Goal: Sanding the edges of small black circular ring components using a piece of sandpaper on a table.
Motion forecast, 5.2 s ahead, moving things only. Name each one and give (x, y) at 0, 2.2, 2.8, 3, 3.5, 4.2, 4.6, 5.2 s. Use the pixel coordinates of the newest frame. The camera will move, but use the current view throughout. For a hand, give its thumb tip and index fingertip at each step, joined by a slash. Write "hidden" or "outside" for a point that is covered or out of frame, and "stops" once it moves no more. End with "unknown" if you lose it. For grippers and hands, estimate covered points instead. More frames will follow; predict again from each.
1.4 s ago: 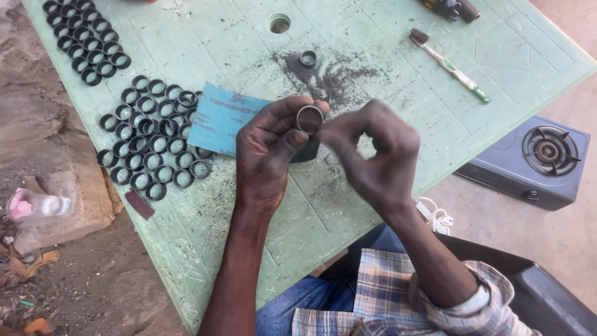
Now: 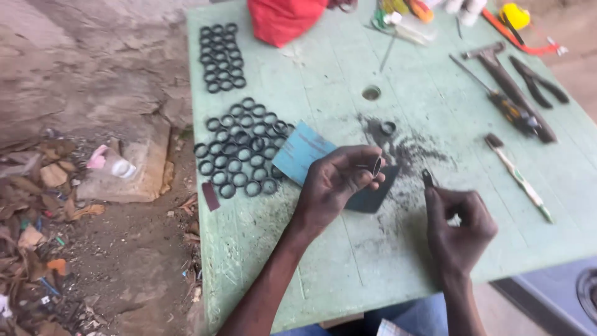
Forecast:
small black ring: (375, 167) hidden (217, 25) stops
sandpaper sheet, maroon with blue backing: (328, 168) (328, 168) (328, 168) (384, 162) (351, 112) (358, 172) (353, 221) (393, 152)
small flat metal blade: (427, 179) (427, 217) (468, 199) (479, 186) (524, 181) hidden hidden hidden
left hand: (370, 174)/(377, 152) (238, 29)/(227, 28) (325, 97)/(315, 84) (344, 134)/(334, 119) (287, 171)/(279, 161) (302, 236)/(292, 227) (284, 250)/(269, 258) (333, 175)/(324, 163)
right hand: (429, 191)/(434, 197) (442, 214)/(443, 214) (468, 205)/(470, 215) (485, 197)/(489, 202) (520, 194)/(522, 193) (401, 188)/(410, 176) (406, 248)/(416, 234) (430, 175)/(441, 166)

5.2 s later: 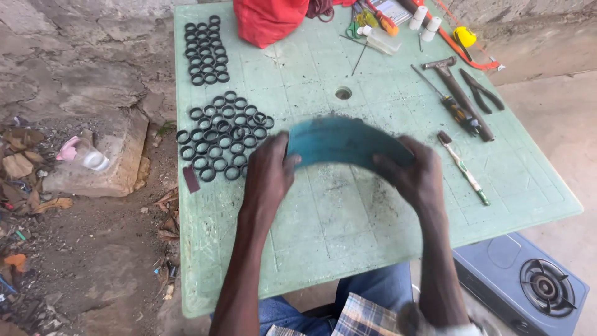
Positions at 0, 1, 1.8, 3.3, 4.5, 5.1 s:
small black ring: (374, 116) (374, 116) (377, 115) (393, 146) (365, 193) (363, 165)
sandpaper sheet, maroon with blue backing: (347, 141) (318, 196) (317, 189) stops
left hand: (297, 160)/(289, 149) (249, 205)/(269, 192) (367, 211)/(350, 161) (360, 211)/(352, 163) (362, 206)/(362, 164) (362, 207)/(360, 164)
right hand: (376, 162)/(384, 155) (391, 193)/(379, 183) (384, 124)/(384, 102) (398, 162)/(397, 151) (375, 203)/(377, 192) (371, 174)/(374, 160)

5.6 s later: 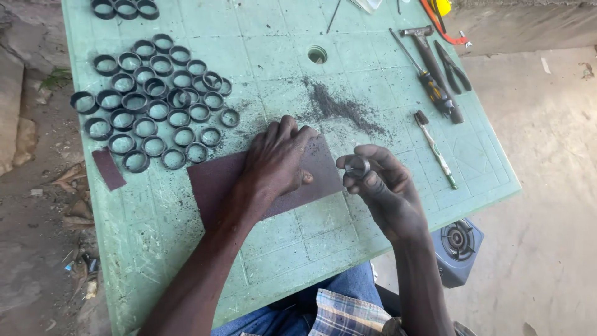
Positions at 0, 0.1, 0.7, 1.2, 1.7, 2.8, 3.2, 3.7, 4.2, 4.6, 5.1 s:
small black ring: (356, 167) (356, 170) (351, 173) (335, 177) (332, 184) (324, 180) (324, 181) (309, 151) (315, 159) (316, 170) (323, 191)
left hand: (309, 183)/(309, 134) (308, 183)/(309, 133) (309, 183)/(308, 132) (311, 183)/(309, 134) (311, 184)/(311, 136) (306, 185)/(304, 136) (303, 185)/(296, 139) (299, 183)/(294, 133) (301, 185)/(295, 140) (302, 185)/(295, 134) (297, 183)/(290, 137)
right hand: (369, 178)/(358, 152) (369, 180)/(360, 155) (358, 186)/(356, 163) (335, 189)/(335, 164) (334, 183)/(337, 173) (324, 180)/(329, 170) (327, 181)/(323, 167) (312, 168)/(310, 152) (319, 171)/(320, 155) (316, 181)/(320, 164) (318, 186)/(322, 173)

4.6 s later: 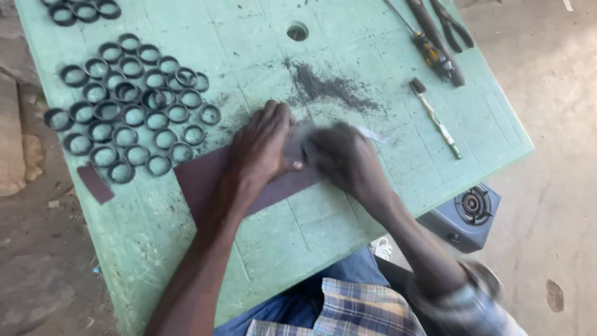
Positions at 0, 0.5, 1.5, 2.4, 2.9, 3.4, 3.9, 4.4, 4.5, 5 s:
small black ring: (310, 151) (319, 172) (304, 151) (304, 155) (308, 156) (313, 158) (297, 129) (311, 170) (308, 162) (294, 120)
left hand: (299, 168)/(284, 114) (293, 166)/(280, 118) (294, 165)/(282, 116) (292, 162)/(275, 108) (294, 166)/(279, 114) (293, 164)/(278, 113) (292, 168)/(279, 116) (290, 168)/(281, 108) (292, 174)/(283, 110) (284, 170)/(276, 99)
right hand: (310, 162)/(313, 144) (313, 167)/(316, 153) (309, 159)/(305, 132) (307, 153)/(307, 141) (310, 148)/(316, 134) (313, 158)/(308, 146) (304, 140)/(309, 129) (311, 168)/(313, 153) (300, 153)/(304, 140) (301, 120)/(303, 108)

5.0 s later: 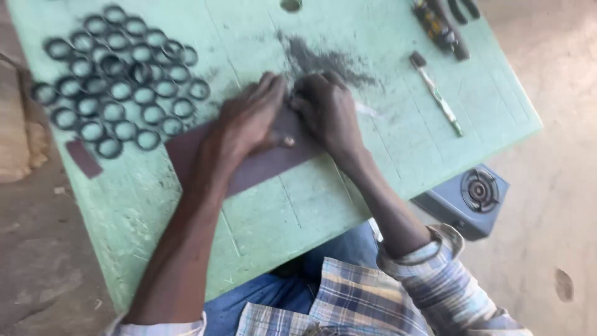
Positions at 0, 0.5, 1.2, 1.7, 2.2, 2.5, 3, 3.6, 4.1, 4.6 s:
small black ring: (296, 97) (330, 167) (310, 134) (295, 143) (275, 97) (279, 107) (284, 123) (295, 148) (266, 128) (274, 133)
left hand: (288, 149)/(279, 78) (289, 148)/(275, 92) (290, 150)/(277, 83) (284, 144)/(268, 80) (283, 139)/(275, 84) (283, 145)/(273, 89) (280, 150)/(266, 93) (279, 151)/(269, 78) (281, 145)/(270, 85) (278, 137)/(269, 79)
right hand: (303, 97)/(305, 85) (329, 125)/(326, 114) (304, 149)/(305, 124) (292, 141)/(291, 124) (294, 117)/(291, 105) (297, 127)/(289, 116) (285, 134)/(286, 118) (283, 137)/(291, 130) (273, 134)/(274, 127) (275, 138)/(284, 134)

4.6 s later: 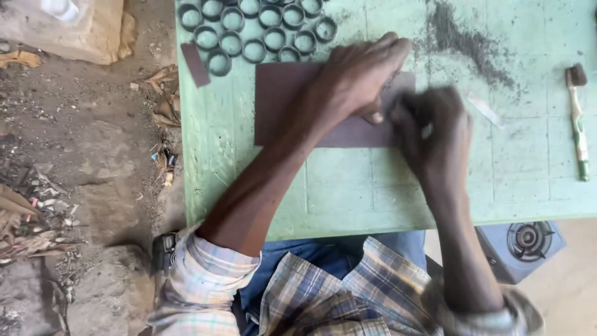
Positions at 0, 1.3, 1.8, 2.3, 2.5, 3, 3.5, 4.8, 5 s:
small black ring: (397, 108) hidden hidden (434, 123) (446, 131) (442, 131) (414, 135) hidden hidden
left hand: (378, 114)/(399, 49) (368, 122)/(398, 52) (373, 134)/(407, 47) (378, 128)/(399, 59) (381, 131)/(398, 68) (382, 131)/(397, 72) (381, 133)/(401, 62) (382, 132)/(398, 74) (377, 128)/(397, 66)
right hand: (397, 114)/(407, 113) (394, 99)/(408, 109) (390, 130)/(404, 134) (449, 123)/(435, 107) (477, 128)/(445, 113) (467, 134)/(448, 114) (418, 147)/(425, 121) (406, 108)/(410, 109) (402, 149)/(405, 143)

